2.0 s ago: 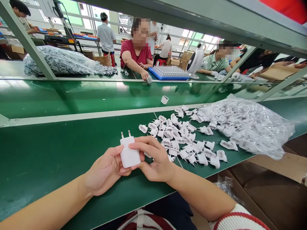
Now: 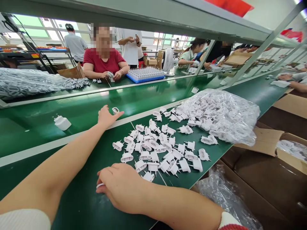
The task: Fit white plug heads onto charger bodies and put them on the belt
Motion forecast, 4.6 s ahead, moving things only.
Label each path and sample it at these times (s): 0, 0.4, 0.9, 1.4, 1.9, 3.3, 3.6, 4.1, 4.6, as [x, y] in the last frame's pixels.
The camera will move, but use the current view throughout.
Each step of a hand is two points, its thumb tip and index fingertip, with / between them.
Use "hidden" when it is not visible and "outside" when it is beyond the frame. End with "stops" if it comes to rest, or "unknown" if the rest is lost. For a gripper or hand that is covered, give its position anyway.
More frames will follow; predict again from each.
white charger body: [116, 111] [105, 117] [78, 199] [75, 196] [70, 200] [72, 205] [70, 208] [59, 210] [70, 127]
white two-pin plug head: [101, 185] [108, 183] [60, 226] outside outside outside outside [48, 212] [67, 123]
left hand: [120, 112]/[108, 106] [110, 117]/[104, 112] [106, 184]/[99, 164] [103, 185]/[103, 176] [102, 187]/[103, 176] [104, 187]/[103, 181] [104, 185]/[103, 180] [102, 186]/[103, 176] [78, 126]/[72, 125]
right hand: [98, 191]/[102, 187] [93, 189]/[101, 174] [94, 173]/[99, 167] [100, 173]/[99, 162] [101, 177]/[96, 171] [99, 180]/[95, 179] [99, 178]/[98, 179] [97, 181]/[93, 172] [86, 194]/[90, 176]

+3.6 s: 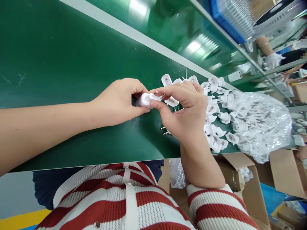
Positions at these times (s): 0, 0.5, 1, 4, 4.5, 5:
white charger body: [143, 102] [170, 97] outside hidden hidden hidden
white charger body: [235, 77] [235, 77] [235, 77] [235, 77] [235, 77] [184, 36]
left hand: [152, 107]/[146, 102] [155, 107]/[151, 98] outside [115, 12]/outside [198, 47]/[185, 27] [184, 41]/[185, 27]
right hand: [155, 97]/[151, 97] [154, 97]/[155, 85] [154, 102]/[154, 86] unknown

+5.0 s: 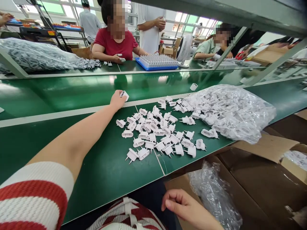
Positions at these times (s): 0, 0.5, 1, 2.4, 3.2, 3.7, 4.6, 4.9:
white charger body: [124, 96] [75, 151] [76, 148] [88, 153] [84, 156] [83, 157] [67, 153] [71, 154]
white two-pin plug head: hidden [102, 130] [65, 139] [73, 150] [70, 156] [71, 158] [60, 143] [65, 143]
left hand: [125, 98]/[123, 92] [95, 148]/[99, 134] [98, 150]/[99, 145] [99, 155]/[103, 150] [99, 155]/[100, 154] [100, 156]/[98, 155] [87, 149]/[96, 142] [86, 153]/[94, 148]
right hand: [166, 205]/[164, 214] [117, 124]/[114, 121] [98, 135]/[99, 132] [91, 148]/[91, 138] [93, 148]/[92, 145] [94, 149]/[89, 152] [86, 168]/[81, 135] [89, 158]/[82, 143]

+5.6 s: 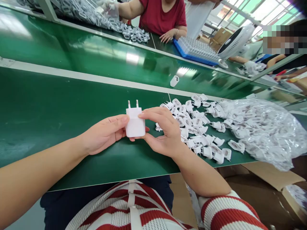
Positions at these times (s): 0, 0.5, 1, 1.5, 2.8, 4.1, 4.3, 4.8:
white charger body: [135, 126] [142, 112] [118, 61] [119, 56] stops
white two-pin plug head: [134, 112] [136, 106] [117, 56] [117, 48] hidden hidden hidden hidden
white charger body: [175, 81] [175, 81] [175, 81] [175, 81] [138, 132] [136, 133] [137, 131] [137, 125]
white two-pin plug head: hidden [170, 116] [208, 102] [193, 99] [142, 133] [138, 138] [137, 127] [138, 138]
left hand: [132, 117]/[143, 123] [133, 110]/[130, 104] [116, 70]/[109, 64] [161, 85]/[149, 66] [141, 130]/[137, 124] [141, 130]/[137, 125] [144, 128]/[139, 121] [136, 125]/[142, 114]
right hand: [139, 131]/[138, 120] [159, 118]/[162, 115] [158, 111]/[161, 99] [155, 111]/[161, 103] [138, 123]/[139, 121] [134, 127]/[132, 119] [133, 133]/[138, 101] [141, 131]/[138, 110]

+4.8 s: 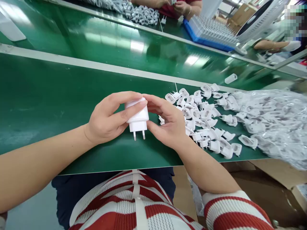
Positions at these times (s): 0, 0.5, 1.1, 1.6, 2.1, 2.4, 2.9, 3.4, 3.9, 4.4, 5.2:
white charger body: [137, 111] [137, 113] [151, 87] [138, 33] [149, 28] [149, 28] [149, 28] [149, 28] [149, 28] [149, 28] hidden
white two-pin plug head: [138, 126] [136, 129] [144, 78] [131, 28] [133, 18] [133, 18] [133, 18] [133, 18] [133, 18] [133, 18] hidden
white charger body: [231, 79] [231, 79] [231, 79] [231, 79] [231, 79] [231, 79] [231, 79] [219, 56] [151, 104] [140, 109] [135, 118]
white two-pin plug head: hidden hidden [195, 92] [278, 93] hidden hidden hidden hidden hidden [153, 91] [138, 114]
left hand: [138, 115]/[144, 102] [138, 120]/[146, 103] [136, 98]/[129, 92] [124, 54]/[110, 51] [123, 61]/[103, 36] [166, 61]/[165, 49] [209, 73]/[201, 62] [188, 64]/[183, 61] [140, 111]/[135, 105] [142, 118]/[142, 111] [141, 120]/[140, 112]
right hand: [143, 121]/[140, 98] [141, 124]/[143, 102] [173, 100]/[170, 89] [167, 109]/[158, 102] [158, 104]/[158, 101] [156, 109]/[156, 107] [148, 113]/[147, 105] [155, 115]/[150, 110] [168, 91]/[162, 89] [157, 97]/[158, 95] [143, 114]/[139, 106]

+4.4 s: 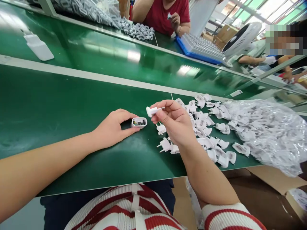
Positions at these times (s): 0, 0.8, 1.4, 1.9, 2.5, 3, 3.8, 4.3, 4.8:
white charger body: [139, 123] [135, 129] [133, 130] [129, 133] [183, 138] [143, 60] [146, 39] stops
white two-pin plug head: [153, 111] [138, 127] [137, 127] [134, 128] hidden [142, 50] [148, 23] stops
white two-pin plug head: hidden hidden hidden hidden hidden hidden [154, 116] [160, 105] [185, 98]
left hand: [140, 129]/[140, 122] [140, 131]/[138, 122] [140, 130]/[138, 123] [132, 117]/[133, 127] [141, 129]/[139, 117] [124, 70]/[116, 66] [132, 92]/[121, 79] [146, 120]/[144, 119] [180, 83]/[176, 77]
right hand: [155, 111]/[156, 108] [142, 125]/[138, 117] [141, 124]/[136, 120] [142, 122]/[135, 123] [142, 123]/[135, 111] [173, 144]/[168, 129] [159, 122]/[155, 115] [167, 108]/[157, 101] [189, 96]/[183, 94]

